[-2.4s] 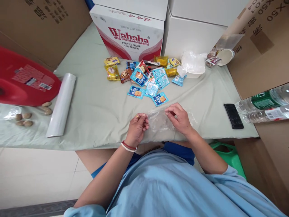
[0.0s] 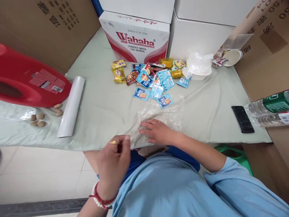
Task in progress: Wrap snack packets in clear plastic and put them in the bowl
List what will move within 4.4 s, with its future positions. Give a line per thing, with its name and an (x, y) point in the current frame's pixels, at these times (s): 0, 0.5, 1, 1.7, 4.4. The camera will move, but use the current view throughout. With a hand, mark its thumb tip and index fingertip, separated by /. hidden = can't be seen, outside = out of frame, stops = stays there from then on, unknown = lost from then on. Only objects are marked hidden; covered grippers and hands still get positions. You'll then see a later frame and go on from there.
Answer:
clear plastic sheet: (160, 119) (168, 121) (163, 125) stops
red and white snack packet: (148, 69) (148, 69) (148, 69) (168, 75) (165, 121)
left hand: (129, 137)/(131, 140) (150, 120)/(150, 111) (149, 122)/(145, 111) (148, 122)/(145, 112) (147, 125)/(145, 113)
right hand: (147, 141)/(138, 132) (160, 151)/(153, 142) (158, 80)/(154, 81) (172, 70)/(178, 76) (159, 163)/(150, 161)

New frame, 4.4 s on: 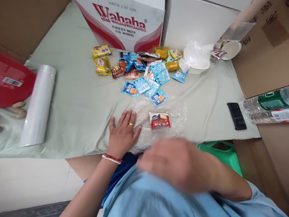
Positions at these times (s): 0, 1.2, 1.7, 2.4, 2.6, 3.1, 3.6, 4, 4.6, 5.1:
clear plastic sheet: (160, 123) (160, 123) (160, 123) (160, 123) (160, 123) (160, 123) (160, 123) (160, 123) (160, 123) (154, 115)
red and white snack packet: (160, 121) (151, 121) (151, 124) (151, 124) (151, 124) hidden hidden hidden hidden hidden
light blue snack packet: (141, 85) (141, 85) (139, 84) (154, 115) (151, 119) (154, 117) (149, 121) (152, 120) stops
left hand: (140, 126)/(137, 112) (143, 127)/(134, 111) (142, 126)/(135, 111) (143, 127)/(134, 111) (142, 127)/(134, 112) (142, 129)/(132, 114) (141, 130)/(130, 115) (141, 130)/(130, 115) (142, 151)/(143, 135) (128, 123)/(128, 124)
right hand: (153, 177)/(143, 174) (157, 124)/(150, 113) (136, 83)/(142, 75) (150, 105)/(145, 103) (151, 112)/(147, 112) (160, 121)/(151, 112) (149, 132)/(144, 115) (160, 123)/(146, 116) (168, 150)/(161, 130) (176, 117)/(176, 120)

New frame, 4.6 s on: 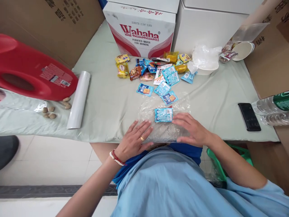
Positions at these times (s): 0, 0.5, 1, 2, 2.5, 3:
clear plastic sheet: (163, 119) (164, 110) (167, 109) (162, 113) (164, 113) (169, 111)
left hand: (152, 141)/(153, 127) (142, 116)/(141, 118) (157, 115)/(163, 111) (157, 120)/(161, 122) (151, 115)/(148, 115) (166, 118)/(170, 115)
right hand: (175, 141)/(169, 123) (183, 112)/(183, 116) (165, 97)/(163, 91) (167, 117)/(159, 118) (166, 120)/(156, 120) (180, 104)/(177, 99)

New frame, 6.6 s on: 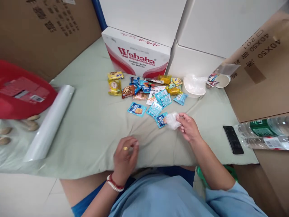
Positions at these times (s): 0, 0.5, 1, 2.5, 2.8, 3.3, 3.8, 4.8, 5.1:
clear plastic sheet: (173, 121) (155, 148) (154, 153) (156, 143) (158, 145) (157, 138) (155, 141) (143, 138) (145, 148)
left hand: (136, 143)/(137, 141) (158, 154)/(153, 156) (137, 147)/(145, 149) (138, 146)/(136, 145) (153, 147)/(157, 139) (129, 134)/(128, 136) (136, 140)/(136, 139) (122, 136)/(123, 138) (121, 152)/(118, 143)
right hand: (176, 116)/(177, 117) (155, 157)/(157, 146) (169, 147)/(169, 146) (170, 144)/(169, 142) (167, 146)/(166, 145) (181, 142)/(180, 141) (159, 147)/(151, 142) (160, 148)/(162, 136) (167, 159)/(168, 149)

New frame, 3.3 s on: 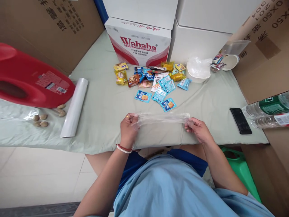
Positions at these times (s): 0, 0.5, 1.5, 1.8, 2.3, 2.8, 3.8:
clear plastic sheet: (163, 119) (161, 122) (150, 119) (153, 129) (161, 129) (155, 131) (159, 128)
left hand: (138, 116)/(137, 118) (144, 120)/(144, 121) (132, 117)/(133, 120) (132, 130)/(129, 124) (157, 121)/(156, 124) (129, 116)/(131, 121) (149, 122)/(148, 113)
right hand: (186, 121)/(185, 122) (164, 124)/(157, 120) (166, 125)/(167, 117) (173, 136)/(173, 129) (173, 139)/(171, 129) (175, 116)/(175, 120) (172, 131)/(170, 117)

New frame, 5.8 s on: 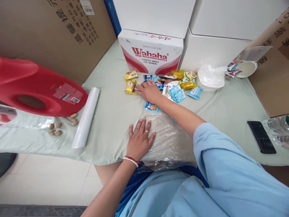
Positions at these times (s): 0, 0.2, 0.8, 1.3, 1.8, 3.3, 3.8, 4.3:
brown cookie packet: (138, 89) (153, 97) (163, 135) (162, 136) (163, 134) stops
long dark brown snack packet: (167, 77) (167, 77) (167, 77) (167, 77) hidden (166, 70) (164, 75) (162, 80)
right hand: (141, 90)/(138, 87) (153, 92)/(153, 98) (164, 139)/(157, 132) (161, 142)/(157, 131) (161, 89)/(157, 87) (168, 67)/(166, 67) (165, 92)/(169, 83) (174, 102)/(171, 97)

